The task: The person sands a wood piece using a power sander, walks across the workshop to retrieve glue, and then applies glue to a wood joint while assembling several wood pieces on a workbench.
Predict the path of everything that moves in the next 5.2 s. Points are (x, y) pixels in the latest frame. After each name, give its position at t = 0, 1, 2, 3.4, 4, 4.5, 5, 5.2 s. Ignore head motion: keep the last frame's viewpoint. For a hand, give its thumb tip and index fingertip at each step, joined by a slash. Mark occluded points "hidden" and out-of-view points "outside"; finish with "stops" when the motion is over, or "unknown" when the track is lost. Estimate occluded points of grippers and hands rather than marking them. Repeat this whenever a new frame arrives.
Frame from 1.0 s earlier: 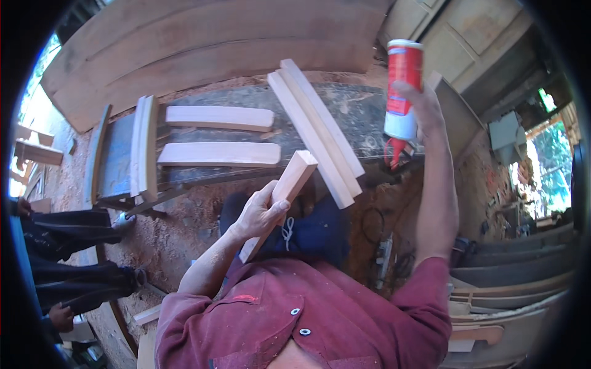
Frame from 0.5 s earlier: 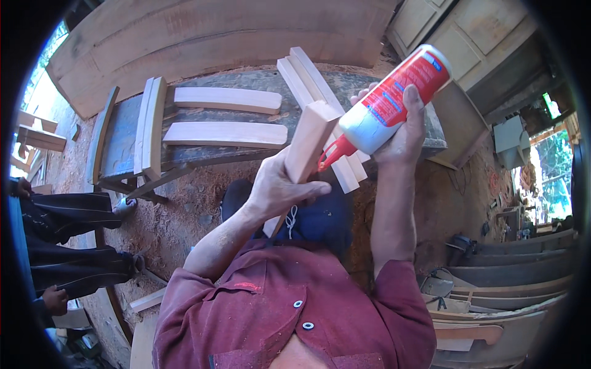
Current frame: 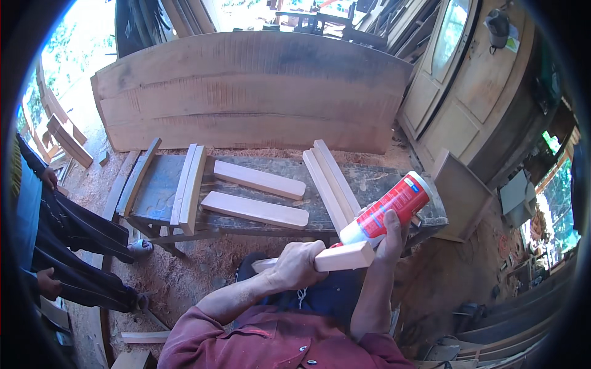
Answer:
red and white glue bottle: (383, 212) (424, 213) (342, 238) (362, 177) (363, 188) (362, 191) (393, 192) (434, 216)
light wooden rail piece: (312, 261) (287, 243) (294, 247) (286, 275) (284, 276) (287, 279) (274, 268) (259, 214)
left hand: (326, 268)/(321, 257) (306, 254)/(301, 240) (315, 262)/(317, 241) (309, 284)/(300, 267) (308, 285)/(298, 269) (310, 289)/(303, 270) (284, 291)/(280, 279) (245, 183)/(259, 189)
right hand: (393, 212)/(393, 199) (443, 207)/(437, 193) (379, 232)/(338, 221) (356, 182)/(365, 136) (357, 193)/(365, 150) (358, 194)/(377, 149) (425, 183)/(396, 157) (479, 225)/(446, 178)

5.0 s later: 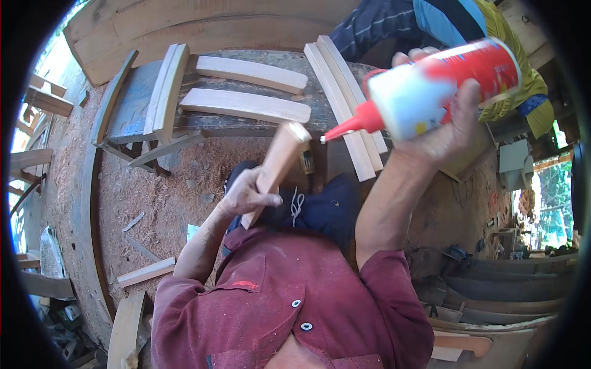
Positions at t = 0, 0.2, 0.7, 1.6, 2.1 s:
red and white glue bottle: (436, 90) (483, 135) (519, 184) (511, 184) (510, 189)
light wooden rail piece: (271, 173) (255, 101) (300, 76) (308, 76) (315, 75)
left hand: (281, 203)/(276, 188) (239, 60)/(256, 71) (261, 40)/(281, 48) (266, 41)/(286, 50) (272, 40)/(289, 50)
right hand: (480, 89)/(442, 51) (529, 165)/(501, 95) (536, 243)/(553, 163) (526, 240)/(554, 171) (529, 245)/(543, 169)

